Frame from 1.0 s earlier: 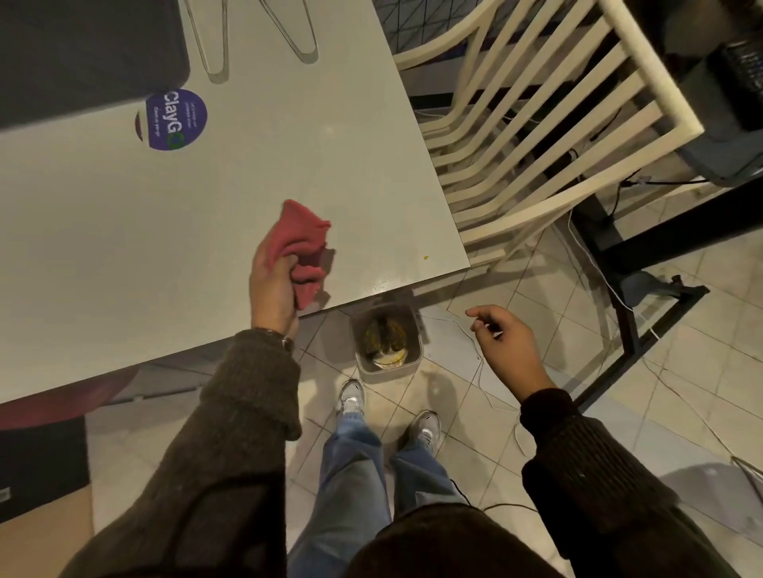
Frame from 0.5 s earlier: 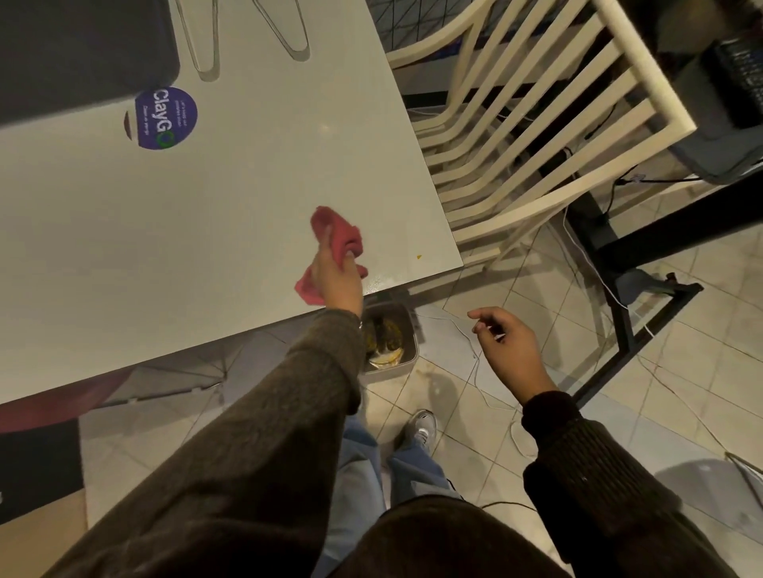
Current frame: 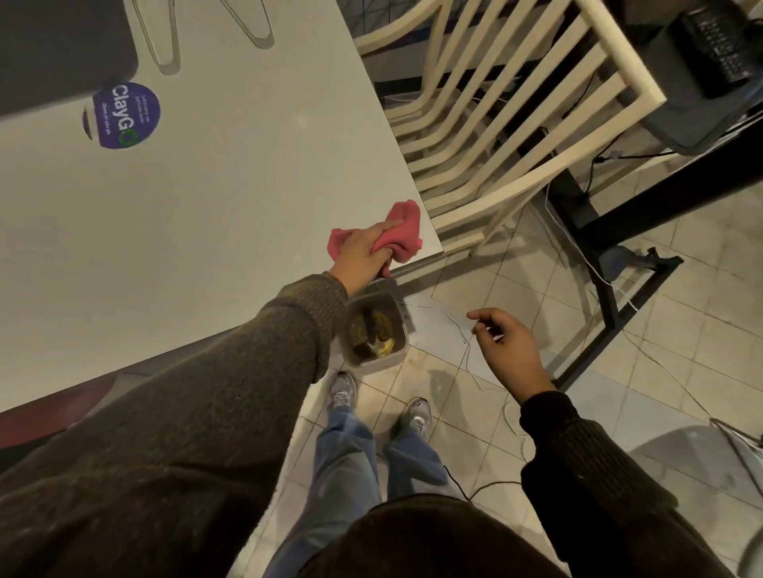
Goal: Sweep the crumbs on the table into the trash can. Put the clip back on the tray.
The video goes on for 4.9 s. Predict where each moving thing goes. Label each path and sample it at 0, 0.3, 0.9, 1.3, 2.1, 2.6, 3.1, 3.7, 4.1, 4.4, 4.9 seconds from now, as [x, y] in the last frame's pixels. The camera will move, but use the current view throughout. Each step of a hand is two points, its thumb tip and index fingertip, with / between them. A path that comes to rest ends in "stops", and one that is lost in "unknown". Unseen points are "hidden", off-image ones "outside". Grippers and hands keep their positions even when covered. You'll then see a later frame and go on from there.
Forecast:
pink cleaning cloth: [387, 240] [392, 271] [377, 240] [325, 139] [334, 112] [324, 117] stops
dark brown plastic tray: [54, 45] [54, 45] [54, 45] [54, 45] [54, 45] [54, 45] [54, 45] [54, 45] [54, 45] [54, 45] [34, 63]
metal tongs: [157, 26] [157, 26] [157, 26] [157, 26] [157, 26] [157, 26] [157, 26] [157, 26] [157, 26] [156, 16] [115, 34]
left hand: [385, 249]/[395, 222] [393, 290]/[407, 261] [361, 245]/[372, 217] [300, 141]/[321, 114] [327, 125]/[331, 96] [68, 171]/[88, 159] outside [45, 57]/[65, 59] [74, 34]/[93, 32] outside outside
right hand: [479, 325]/[466, 316] [472, 329]/[458, 320] [454, 290]/[437, 283] [407, 187]/[390, 178] [387, 137]/[372, 131] [224, 139]/[201, 134] [73, 46]/[69, 49] [145, 22]/[150, 24] [156, 23]/[171, 21] [156, 35]/[164, 15] [112, 59]/[128, 39]

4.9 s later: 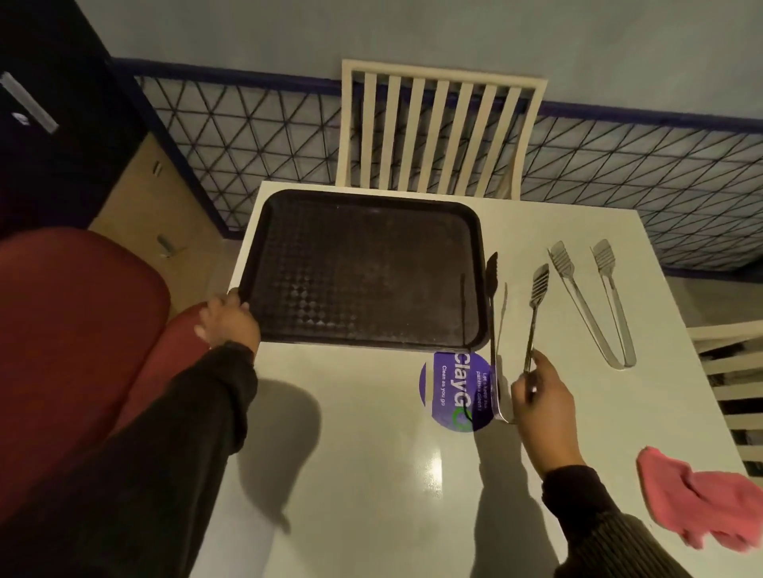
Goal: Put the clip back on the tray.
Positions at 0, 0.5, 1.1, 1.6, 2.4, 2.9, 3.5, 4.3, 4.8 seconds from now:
dark brown plastic tray: [364, 269] [386, 366] [389, 402] stops
metal tongs: [513, 337] [390, 382] [319, 401] [321, 393] [321, 393] [321, 393] [323, 394] [337, 389] [336, 393]
metal tongs: [597, 304] [597, 304] [597, 304] [597, 304] [594, 297] [584, 321] [428, 384] [434, 389] [434, 397]
left hand: [241, 308]/[233, 299] [244, 436]/[251, 418] [232, 461]/[234, 433] [242, 451]/[218, 424] [441, 400]/[451, 387] [379, 409]/[394, 392] [339, 428]/[283, 395] [355, 420]/[312, 384] [283, 421]/[262, 396]
right hand: [516, 375]/[528, 351] [394, 430]/[391, 390] [328, 443]/[339, 399] [352, 411]/[377, 382] [588, 340]/[633, 316] [566, 364]/[606, 349] [415, 426]/[459, 399] [414, 432]/[461, 411] [466, 435]/[500, 416]

